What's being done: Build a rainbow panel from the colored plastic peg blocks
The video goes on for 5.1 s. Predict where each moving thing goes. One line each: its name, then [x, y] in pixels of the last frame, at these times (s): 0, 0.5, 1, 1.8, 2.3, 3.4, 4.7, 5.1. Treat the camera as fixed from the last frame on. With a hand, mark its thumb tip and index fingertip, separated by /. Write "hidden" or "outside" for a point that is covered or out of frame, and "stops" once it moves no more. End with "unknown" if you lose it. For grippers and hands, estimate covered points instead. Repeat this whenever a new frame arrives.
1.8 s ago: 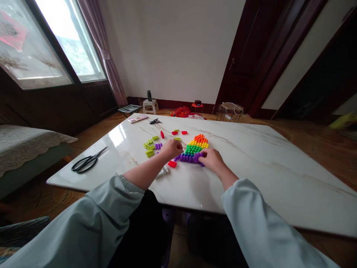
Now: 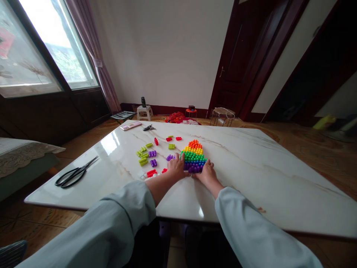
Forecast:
purple peg block: [170, 158] [170, 158] [173, 159] [172, 161] hidden [185, 173] [182, 164] hidden
purple peg block: [153, 163] [153, 163] [153, 163] hidden hidden [172, 158] [174, 160] [171, 159]
left hand: [191, 174]/[184, 153] [190, 170]/[183, 154] [176, 153]/[170, 149] [172, 156]/[173, 159] [193, 167]/[185, 169] [174, 171]/[175, 166] [170, 163]/[172, 160] [154, 159]/[159, 148]
right hand: [193, 175]/[205, 161] [195, 172]/[204, 161] [198, 167]/[208, 156] [191, 163]/[190, 157] [182, 172]/[181, 168] [187, 173]/[183, 171] [187, 168]/[185, 167] [186, 167]/[185, 167]

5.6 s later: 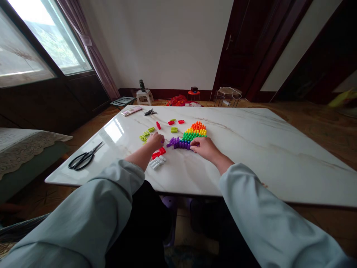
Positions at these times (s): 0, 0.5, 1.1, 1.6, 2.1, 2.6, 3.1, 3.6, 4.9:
purple peg block: [158, 136] [160, 135] [192, 140] [190, 133] [207, 128] [206, 151] [204, 150] hidden [207, 150]
left hand: [162, 145]/[163, 142] [160, 139]/[159, 134] [190, 142]/[189, 143] [194, 135]/[190, 131] [178, 128]/[176, 129] [168, 145]/[170, 141] [171, 147]/[171, 142] [185, 149]/[184, 146] [169, 140]/[172, 132]
right hand: [191, 147]/[190, 147] [190, 148]/[188, 148] [188, 145]/[187, 141] [190, 138]/[189, 128] [207, 131]/[205, 127] [210, 154]/[208, 151] [209, 156]/[208, 155] [194, 154]/[192, 148] [214, 153]/[212, 150]

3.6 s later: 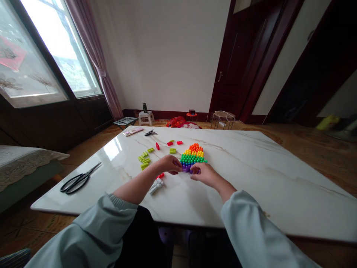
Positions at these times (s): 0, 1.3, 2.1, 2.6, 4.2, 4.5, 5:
left hand: [183, 172]/[182, 169] [167, 162]/[171, 153] [166, 169]/[168, 166] [187, 164]/[189, 159] unknown
right hand: [192, 177]/[190, 172] [212, 176]/[210, 173] [198, 176]/[197, 175] [190, 163]/[189, 161] [192, 162]/[190, 161] [199, 173]/[206, 162] [198, 176]/[204, 166]

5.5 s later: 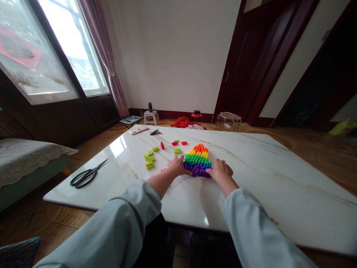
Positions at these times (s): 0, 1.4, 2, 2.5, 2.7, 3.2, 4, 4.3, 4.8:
lime green peg block: [150, 165] hidden [176, 154] [195, 155] [193, 158] [187, 170] stops
lime green peg block: [151, 159] [151, 159] [151, 159] [151, 159] [151, 159] [151, 159] [151, 159] [151, 159] [166, 159]

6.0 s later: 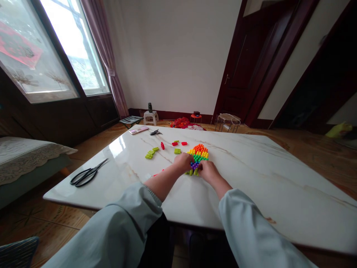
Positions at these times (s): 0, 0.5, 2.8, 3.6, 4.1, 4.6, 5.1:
lime green peg block: [177, 151] [177, 151] [175, 153] hidden hidden [195, 157] [181, 169]
left hand: [191, 168]/[193, 164] [191, 172]/[191, 168] [168, 160]/[174, 157] [168, 165]/[172, 160] [168, 159]/[170, 156] [196, 164]/[194, 158] [177, 171]/[178, 167]
right hand: [199, 170]/[197, 170] [200, 171]/[196, 171] [196, 167]/[195, 168] [195, 168]/[194, 169] [195, 168]/[195, 168] [198, 160]/[198, 156] [195, 165]/[195, 164]

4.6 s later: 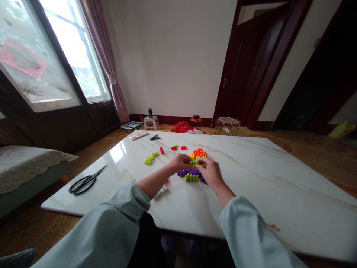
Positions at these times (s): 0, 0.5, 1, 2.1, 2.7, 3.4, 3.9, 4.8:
lime green peg block: [189, 178] [189, 178] [184, 178] [196, 180] [197, 178] [196, 178] stops
lime green peg block: [195, 179] [196, 179] hidden [202, 183] [203, 180] [202, 180] [200, 180] hidden
lime green peg block: [194, 162] [180, 174] [179, 174] [185, 174] [189, 175] stops
left hand: [195, 169]/[193, 163] [176, 176]/[178, 172] [176, 176]/[177, 173] [182, 176]/[182, 173] [186, 177]/[187, 174] [187, 176]/[187, 173] [162, 158]/[160, 152] [166, 149]/[164, 147]
right hand: [197, 165]/[197, 161] [195, 170]/[194, 169] [190, 177]/[187, 170] [207, 184]/[204, 185] [206, 181]/[206, 179] [207, 182]/[205, 179] [201, 175]/[203, 175] [198, 183]/[199, 181]

